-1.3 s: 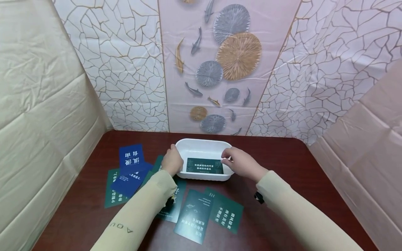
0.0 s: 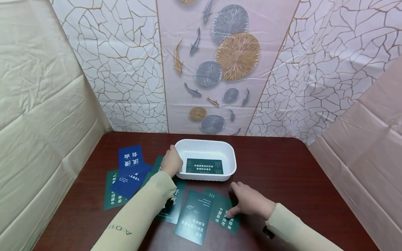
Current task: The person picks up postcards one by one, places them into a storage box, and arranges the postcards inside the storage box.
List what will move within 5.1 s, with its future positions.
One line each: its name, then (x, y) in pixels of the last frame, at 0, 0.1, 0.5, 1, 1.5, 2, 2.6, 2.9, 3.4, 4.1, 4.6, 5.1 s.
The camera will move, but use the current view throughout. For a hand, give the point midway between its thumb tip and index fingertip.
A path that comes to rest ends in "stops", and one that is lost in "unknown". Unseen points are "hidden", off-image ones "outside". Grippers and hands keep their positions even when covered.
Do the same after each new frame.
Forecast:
green postcard with three lines of text: (222, 211) (222, 211) (222, 211) (222, 211) (221, 211) (222, 211) (223, 207) (226, 206) (233, 203) (246, 195) (246, 191) (232, 161)
right hand: (231, 202) (231, 203) (231, 205) (232, 204) (232, 205) (232, 205) (234, 203) (237, 201) (244, 198) (258, 186) (258, 180) (246, 155)

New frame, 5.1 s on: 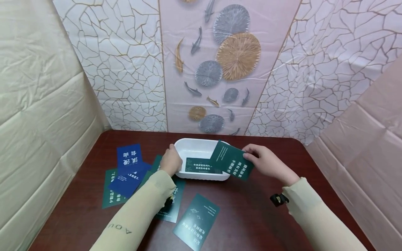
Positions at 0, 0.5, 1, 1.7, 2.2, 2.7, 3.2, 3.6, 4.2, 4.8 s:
green postcard with three lines of text: (232, 160) (216, 146) (204, 150) (204, 157) (204, 159) (204, 163) (204, 165) stops
right hand: (245, 155) (231, 142) (217, 146) (215, 148) (213, 148) (211, 155) (210, 158) stops

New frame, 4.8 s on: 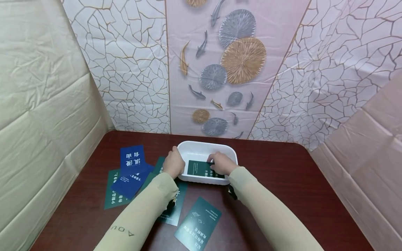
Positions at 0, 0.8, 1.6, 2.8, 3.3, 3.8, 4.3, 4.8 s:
right hand: (213, 165) (213, 163) (216, 166) (209, 210) (206, 209) (205, 209) (206, 210) (212, 210)

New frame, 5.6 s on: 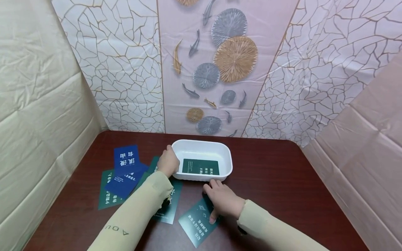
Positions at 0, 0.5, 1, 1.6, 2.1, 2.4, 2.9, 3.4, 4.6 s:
green postcard with text and small drawing: (201, 220) (201, 220) (200, 220) (201, 220) (205, 217) (207, 216) (210, 214) (211, 212) (218, 179)
right hand: (211, 207) (211, 207) (210, 209) (209, 210) (212, 210) (213, 209) (215, 203) (217, 197) (228, 167)

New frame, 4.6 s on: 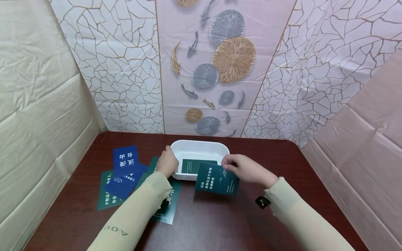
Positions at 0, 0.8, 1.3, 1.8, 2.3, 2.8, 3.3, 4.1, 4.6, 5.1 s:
green postcard with text and small drawing: (217, 179) (212, 148) (208, 148) (205, 153) (201, 156) (201, 161) (199, 164) stops
right hand: (227, 167) (231, 144) (225, 144) (220, 147) (213, 148) (207, 156) (205, 160) (205, 165) stops

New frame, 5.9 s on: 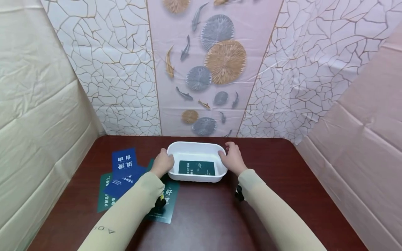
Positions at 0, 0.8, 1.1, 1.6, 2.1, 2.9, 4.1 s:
white plastic storage box: (197, 162) (201, 161) (206, 160) stops
left hand: (172, 152) (161, 166) (166, 178) (173, 188) (174, 190) (173, 190) (172, 176)
right hand: (226, 147) (229, 153) (233, 153) stops

